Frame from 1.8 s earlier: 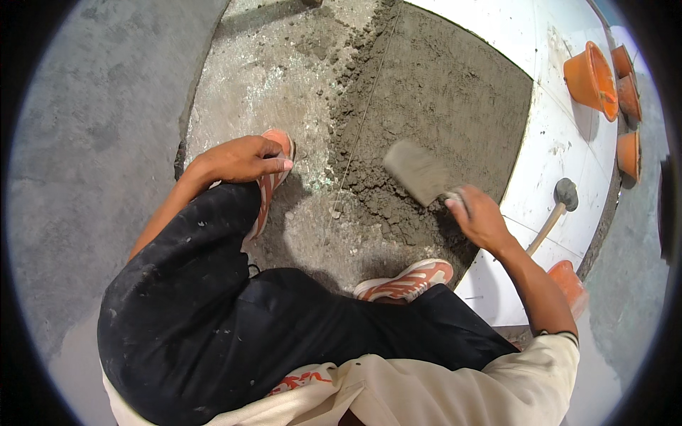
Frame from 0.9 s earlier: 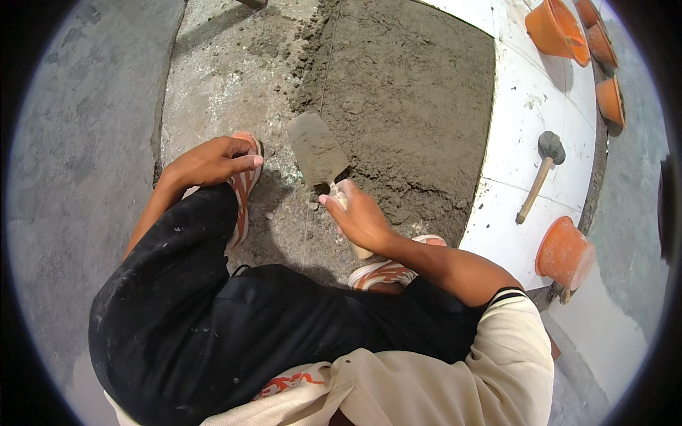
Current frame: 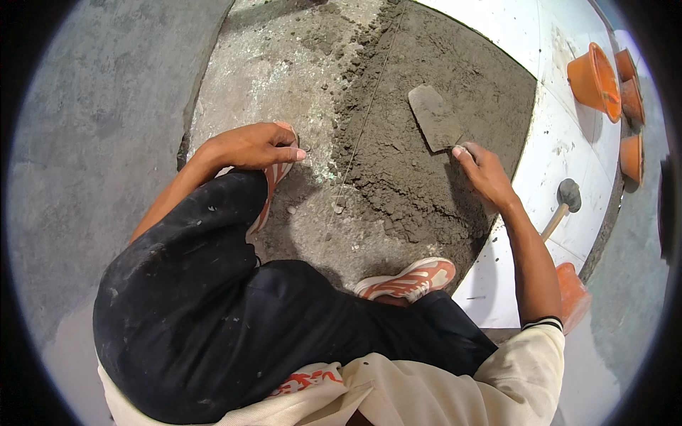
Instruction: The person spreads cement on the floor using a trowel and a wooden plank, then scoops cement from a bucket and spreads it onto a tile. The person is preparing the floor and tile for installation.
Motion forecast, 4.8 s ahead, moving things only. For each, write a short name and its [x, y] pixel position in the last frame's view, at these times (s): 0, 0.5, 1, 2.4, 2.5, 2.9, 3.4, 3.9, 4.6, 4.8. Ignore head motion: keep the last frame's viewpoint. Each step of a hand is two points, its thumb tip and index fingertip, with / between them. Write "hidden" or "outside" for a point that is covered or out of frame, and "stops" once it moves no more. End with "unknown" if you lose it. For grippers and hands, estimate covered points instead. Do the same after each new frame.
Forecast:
square-bladed trowel with wooden handle: [441, 132] [440, 207] [464, 256] [412, 202] [406, 198] [451, 162] [465, 149] [449, 118] [490, 232] [489, 267]
left hand: [304, 155]/[278, 159] [283, 151]/[267, 161] [282, 147]/[269, 157] [281, 150]/[268, 154] [279, 152]/[266, 157] [277, 152]/[261, 158] [276, 152]/[256, 162] [280, 150]/[261, 159] [284, 148]/[270, 154] [293, 148]/[276, 156]
right hand: [457, 151]/[461, 158] [456, 236]/[463, 233] [470, 280]/[458, 286] [415, 226]/[408, 237] [408, 223]/[403, 234] [469, 187]/[473, 184] [480, 165]/[488, 164] [468, 131]/[474, 135] [499, 256]/[504, 253] [494, 290]/[499, 287]

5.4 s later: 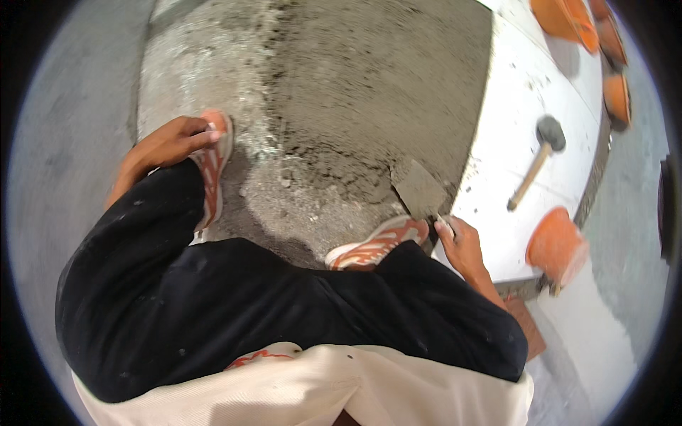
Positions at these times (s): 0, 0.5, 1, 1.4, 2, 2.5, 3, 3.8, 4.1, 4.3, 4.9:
square-bladed trowel with wooden handle: [425, 199] [361, 118] [338, 101] [351, 74] [345, 170] [266, 61] [230, 59] [277, 22] [241, 56] [274, 18] [493, 40]
left hand: [220, 135]/[213, 142] [220, 135]/[211, 145] [217, 137]/[209, 148] [215, 136]/[203, 149] [219, 138]/[211, 143] [212, 138]/[201, 151] [212, 143]/[201, 155] [219, 142]/[211, 149] stops
right hand: [440, 226]/[444, 221] [392, 145]/[396, 132] [370, 117]/[381, 112] [378, 80]/[394, 91] [373, 182]/[381, 171] [259, 98]/[274, 80] [218, 98]/[235, 70] [267, 67]/[285, 43] [235, 99]/[247, 72] [280, 71]/[297, 43] [507, 64]/[506, 66]

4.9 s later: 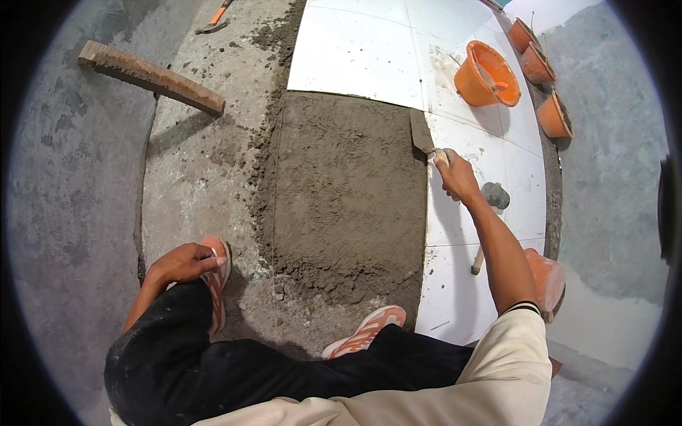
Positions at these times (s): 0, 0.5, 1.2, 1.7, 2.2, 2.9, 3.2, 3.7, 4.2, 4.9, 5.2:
square-bladed trowel with wooden handle: [425, 142] [260, 177] [191, 193] stops
left hand: [221, 263]/[212, 268] [226, 259]/[218, 266] [215, 273]/[205, 273] [229, 284]/[221, 281] [152, 281]/[152, 285] unknown
right hand: [439, 159]/[440, 159] [284, 203]/[287, 182] [213, 230]/[218, 227] [269, 249]/[281, 247] outside/[396, 422] outside outside outside unknown

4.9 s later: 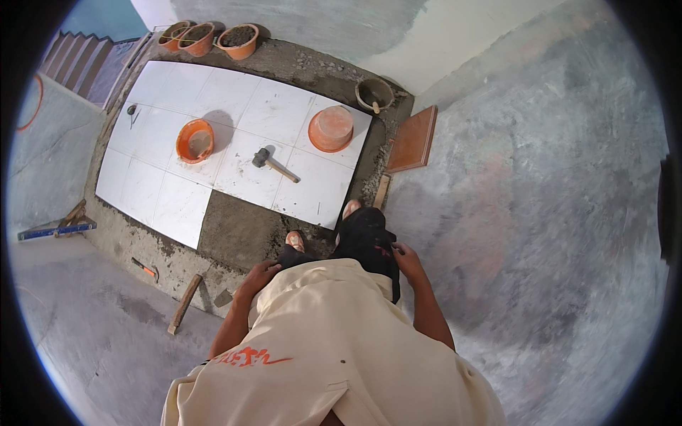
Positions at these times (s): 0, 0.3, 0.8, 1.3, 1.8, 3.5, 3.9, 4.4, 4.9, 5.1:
pointed trowel with wooden handle: [375, 103] [375, 103] [375, 103] [375, 103] [375, 103] [375, 103] [374, 101] [401, 101] [423, 116] [434, 102]
square tile with terracotta back: [411, 141] [411, 141] [411, 141] [415, 137] [409, 134] [348, 104] [348, 112] [378, 103] stops
grey cement-coated bucket: [374, 95] [374, 95] [374, 95] [374, 95] [374, 95] [374, 95] [374, 95] [374, 95] [380, 87] [397, 80]
left hand: [279, 266]/[277, 264] [285, 249]/[282, 250] [308, 261]/[301, 264] [319, 268]/[314, 272] [326, 268]/[322, 273] [301, 131]/[295, 145] [313, 120]/[304, 122] [379, 112]/[376, 118] [381, 92]/[375, 92] [391, 90]/[387, 88]
right hand: [391, 247]/[391, 247] [402, 209]/[405, 210] [417, 140]/[425, 140] [420, 138]/[429, 138] [412, 139]/[417, 142] [367, 121]/[365, 125] [376, 106]/[375, 113] [411, 113]/[408, 116] [422, 125]/[421, 132] [432, 116]/[432, 118]

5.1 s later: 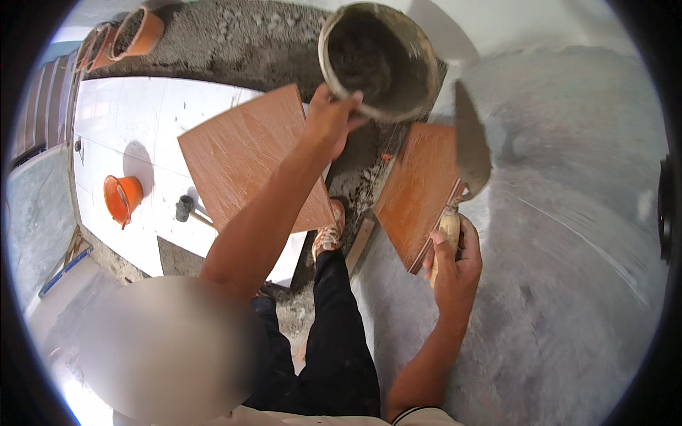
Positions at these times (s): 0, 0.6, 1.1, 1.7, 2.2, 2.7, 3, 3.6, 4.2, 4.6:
pointed trowel with wooden handle: [466, 183] outside outside outside hidden hidden outside [115, 412] [125, 418] outside
grey cement-coated bucket: [377, 62] [137, 384] [104, 421] hidden [101, 413] [100, 408] [91, 402] [91, 402] [90, 397] [93, 392]
left hand: [358, 96]/[352, 86] [149, 385]/[136, 366] [131, 418]/[120, 410] [123, 420]/[109, 408] [123, 413]/[109, 403] [128, 408]/[119, 398] [122, 409]/[114, 400] [120, 408]/[112, 399] [119, 401]/[108, 392] [123, 401]/[114, 391]
right hand: [440, 233]/[447, 217] outside outside outside outside outside outside outside/[140, 409] outside/[137, 419] outside

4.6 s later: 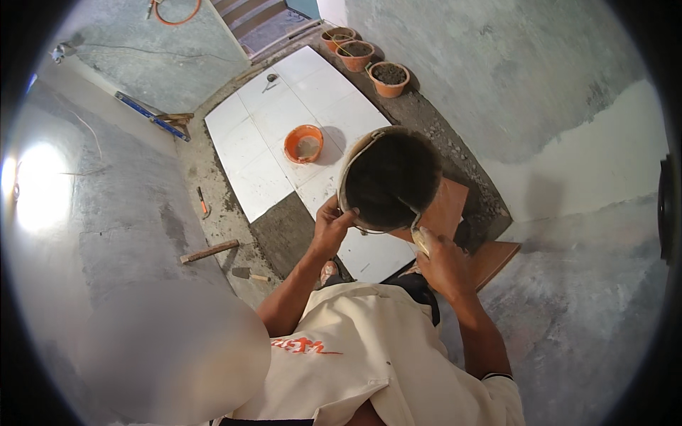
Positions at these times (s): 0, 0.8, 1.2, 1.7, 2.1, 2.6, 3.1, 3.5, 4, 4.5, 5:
pointed trowel with wooden handle: [413, 216] [405, 225] [410, 224] [441, 222] [447, 220] [405, 219] [402, 218] [400, 213] [434, 220] [437, 233] [439, 241]
grey cement-coated bucket: [390, 179] [407, 194] [404, 196] [386, 205] [382, 208] [395, 200] [400, 196] [402, 192] [407, 157] [486, 184] [486, 192]
left hand: [356, 211]/[359, 200] [369, 223]/[364, 192] [377, 219]/[378, 212] [371, 224]/[370, 219] [366, 225]/[366, 220] [377, 219]/[371, 206] [380, 216]/[376, 199] [380, 210]/[381, 205] [390, 169]/[384, 162] [474, 170]/[471, 168] [461, 178]/[460, 175]
right hand: [418, 249]/[427, 228] [424, 242]/[423, 247] [425, 241]/[419, 244] [439, 240]/[443, 236] [439, 238]/[446, 231] [411, 237]/[412, 224] [408, 231]/[411, 221] [413, 228]/[407, 229] [430, 242]/[435, 234] [436, 249]/[437, 247] [440, 254]/[439, 255]

